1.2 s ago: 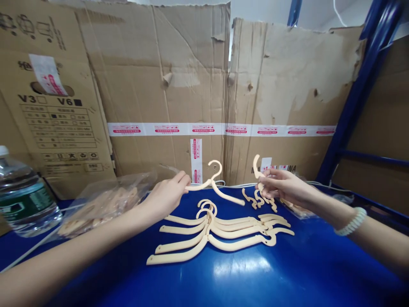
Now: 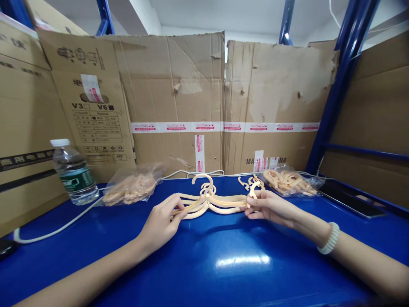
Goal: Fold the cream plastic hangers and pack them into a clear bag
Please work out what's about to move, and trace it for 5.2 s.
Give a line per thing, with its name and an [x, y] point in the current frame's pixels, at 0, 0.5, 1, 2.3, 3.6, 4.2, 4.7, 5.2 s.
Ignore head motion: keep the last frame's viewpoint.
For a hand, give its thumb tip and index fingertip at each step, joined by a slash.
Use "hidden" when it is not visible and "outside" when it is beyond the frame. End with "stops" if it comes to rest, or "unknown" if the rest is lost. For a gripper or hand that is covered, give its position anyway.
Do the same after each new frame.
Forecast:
cream plastic hanger: [208, 200] [207, 200] [208, 202] [208, 200] [210, 206] [216, 203] stops
cream plastic hanger: [208, 206] [208, 206] [208, 206] [208, 206] [211, 200] [216, 199] stops
cream hanger end piece: [252, 194] [252, 194] [253, 195] [261, 180] [266, 205] [273, 209] stops
cream hanger end piece: [243, 182] [243, 182] [243, 182] [243, 182] [243, 182] [243, 182] [238, 182] [234, 181]
left hand: [183, 209]/[181, 214] [183, 210]/[182, 216] [184, 211]/[183, 217] [180, 209]/[182, 211] [191, 216]/[193, 198] [199, 211]/[201, 196] stops
right hand: [245, 200]/[248, 202] [244, 201]/[249, 201] [243, 203]/[250, 204] [260, 179]/[258, 180] [235, 222]/[230, 196] [240, 176]/[247, 174] [235, 178]/[236, 175] [243, 184]/[233, 181]

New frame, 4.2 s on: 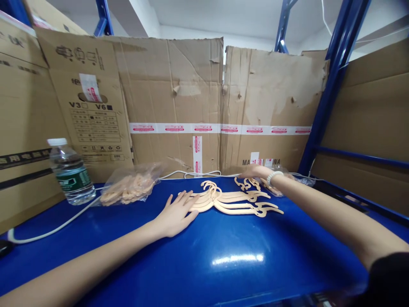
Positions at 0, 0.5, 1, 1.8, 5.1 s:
cream hanger end piece: [268, 209] [268, 209] [268, 209] [268, 205] [257, 193]
cream hanger end piece: [240, 182] [234, 182] stops
right hand: [237, 177]/[243, 175] [232, 179]/[232, 176] [239, 185]/[230, 182] [229, 210]/[227, 192] unknown

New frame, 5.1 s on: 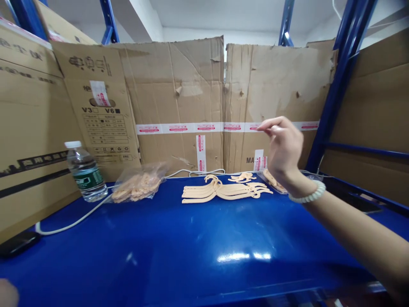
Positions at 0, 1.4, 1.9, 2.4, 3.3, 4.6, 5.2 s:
cream plastic hanger: [215, 194] [215, 194] [215, 194] [215, 194] [215, 193] [228, 184] [222, 190]
cream hanger end piece: [236, 180] [236, 180] [237, 180] [237, 178] [202, 197] [177, 184] [179, 185]

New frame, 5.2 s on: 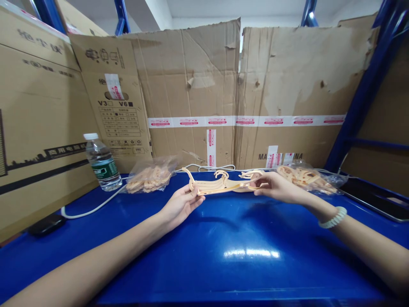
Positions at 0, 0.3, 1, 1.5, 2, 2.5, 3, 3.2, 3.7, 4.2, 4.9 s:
cream plastic hanger: [235, 186] [232, 187] [232, 180] [235, 175] [233, 207] [232, 199] [231, 192] stops
cream hanger end piece: hidden hidden hidden [284, 201] [288, 215] hidden hidden hidden [284, 196] stops
cream hanger end piece: [190, 178] [185, 179] [180, 181] [184, 177] [173, 219] [175, 214] [181, 205] stops
left hand: [199, 189]/[198, 188] [195, 193]/[195, 192] [194, 191]/[191, 190] [220, 226]/[227, 230] [221, 235]/[230, 220] [222, 231]/[227, 212] [221, 229]/[221, 208] [221, 229]/[222, 209] [220, 232]/[230, 222] stops
right hand: [254, 193]/[255, 189] [250, 196]/[253, 193] [247, 196]/[250, 194] [250, 190]/[249, 186] [256, 217]/[257, 216] [253, 206]/[255, 206] [249, 199]/[253, 199] [251, 191]/[254, 192] [273, 172]/[269, 173] [255, 190]/[248, 194] [259, 177]/[251, 175]

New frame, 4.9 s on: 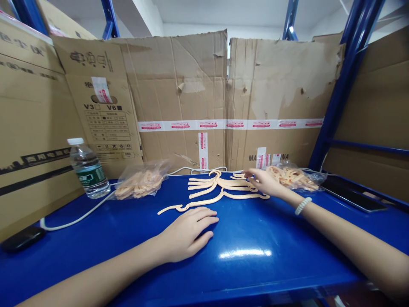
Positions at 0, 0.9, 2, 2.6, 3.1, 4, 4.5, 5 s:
cream plastic hanger: [217, 185] [217, 185] [217, 185] [217, 184] [222, 170] [224, 179] [219, 178] [230, 172]
cream hanger end piece: [239, 177] [240, 176] [195, 200] [170, 185] [167, 182] [175, 184] [167, 185] [173, 182]
left hand: [211, 234]/[221, 223] [212, 234]/[223, 227] [206, 199]/[208, 204] [183, 182]/[179, 189] [182, 184]/[180, 185] [186, 191]/[181, 192] [184, 195]/[177, 192] [190, 188]/[184, 190]
right hand: [249, 178]/[242, 176] [248, 180]/[248, 183] [228, 198]/[216, 199] [241, 189]/[240, 191] [244, 182]/[245, 180] [245, 184]/[246, 183] [244, 192]/[245, 189] [251, 185]/[251, 184]

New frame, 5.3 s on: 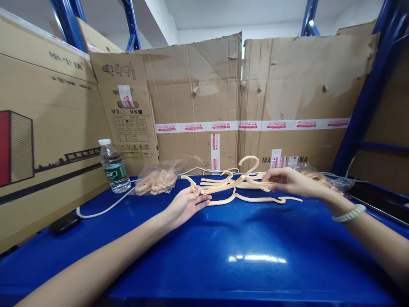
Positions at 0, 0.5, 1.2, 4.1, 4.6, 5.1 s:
cream plastic hanger: [244, 177] [238, 186] [241, 163] [235, 198] stops
cream hanger end piece: [190, 182] [189, 184] [190, 170] [184, 201] stops
left hand: [205, 190]/[199, 191] [203, 198]/[197, 195] [211, 202]/[211, 204] unknown
right hand: [266, 189]/[266, 187] [261, 193]/[261, 191] [262, 184]/[263, 183] [268, 203]/[260, 198] [268, 170]/[263, 171] [260, 174]/[257, 177]

